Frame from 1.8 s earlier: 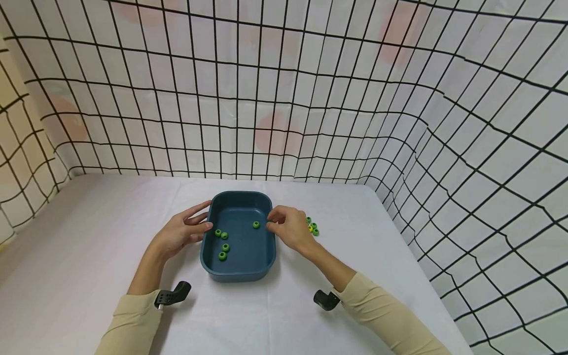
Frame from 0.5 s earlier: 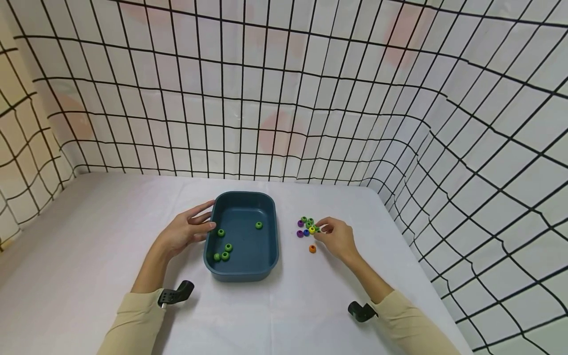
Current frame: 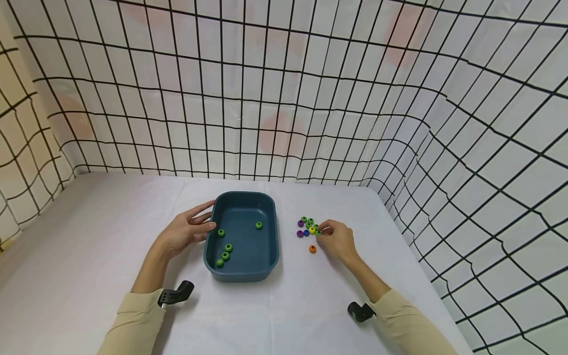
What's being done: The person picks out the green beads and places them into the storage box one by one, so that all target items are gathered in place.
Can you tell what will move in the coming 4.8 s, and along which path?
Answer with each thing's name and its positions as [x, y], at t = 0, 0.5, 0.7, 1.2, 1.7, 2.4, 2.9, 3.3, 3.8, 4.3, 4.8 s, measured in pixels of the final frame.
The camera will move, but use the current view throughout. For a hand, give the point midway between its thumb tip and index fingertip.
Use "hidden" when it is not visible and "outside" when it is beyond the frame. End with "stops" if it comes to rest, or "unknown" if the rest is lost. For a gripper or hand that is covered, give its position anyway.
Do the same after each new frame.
green bead: [318, 230] [318, 229] [314, 225] [290, 219] [274, 219] [270, 225] [220, 247] stops
right hand: [322, 233] [320, 231] [315, 226] [294, 219] [277, 218] [273, 224] [273, 224] [281, 220] [299, 217] [313, 217] [320, 222]

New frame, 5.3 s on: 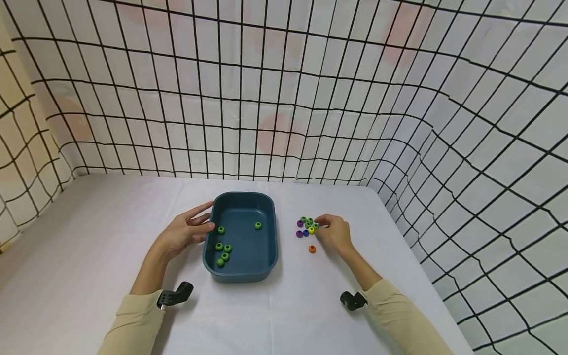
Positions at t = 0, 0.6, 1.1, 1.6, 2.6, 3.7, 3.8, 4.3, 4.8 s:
green bead: [316, 226] [316, 226] [308, 218] [288, 215] [271, 225] [236, 213] stops
right hand: [320, 226] [319, 227] [310, 218] [290, 215] [273, 224] [273, 224] [273, 224] [275, 222] [292, 211]

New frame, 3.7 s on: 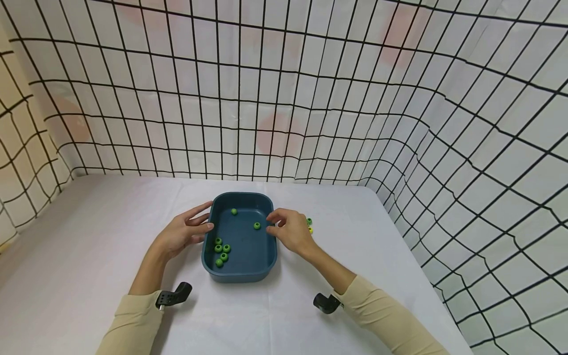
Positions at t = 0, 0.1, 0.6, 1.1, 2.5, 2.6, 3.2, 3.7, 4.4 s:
right hand: [272, 224] [272, 224] [274, 221] [290, 211] [314, 217] stops

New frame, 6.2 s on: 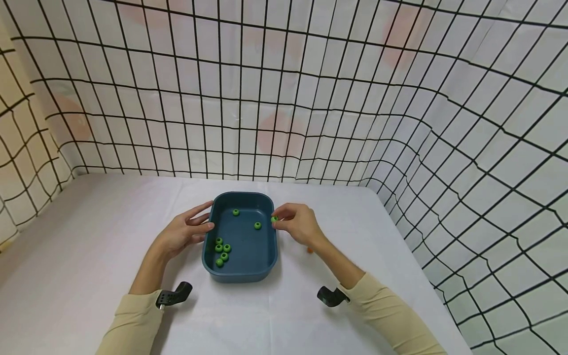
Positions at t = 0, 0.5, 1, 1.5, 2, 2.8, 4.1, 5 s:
green bead: [274, 219] [268, 226] [270, 228] [270, 229] [241, 222] stops
right hand: [277, 220] [270, 228] [271, 229] [272, 229] [272, 229] [274, 225] [307, 216] [307, 224]

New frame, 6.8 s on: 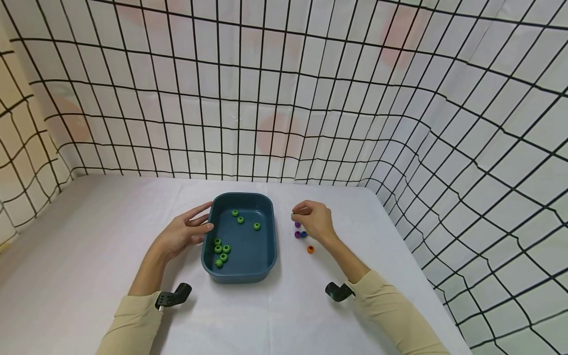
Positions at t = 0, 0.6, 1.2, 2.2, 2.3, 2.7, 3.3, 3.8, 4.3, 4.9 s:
green bead: [293, 215] [275, 220] [267, 227] [229, 211] stops
right hand: [296, 214] [279, 221] [270, 228] [272, 229] [271, 229] [272, 227] [284, 215] [298, 211] [306, 214] [306, 219]

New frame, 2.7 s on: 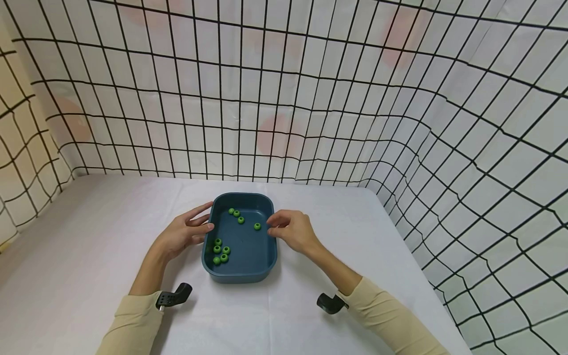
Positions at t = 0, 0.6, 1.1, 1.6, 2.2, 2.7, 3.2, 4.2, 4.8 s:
green bead: [302, 220] [302, 220] [302, 220] [302, 220] [302, 220] [302, 220] [302, 219] [302, 218] [292, 212]
right hand: [273, 227] [284, 215] [298, 211] [306, 214] [306, 219] [306, 221] [306, 220] [306, 218] [294, 213]

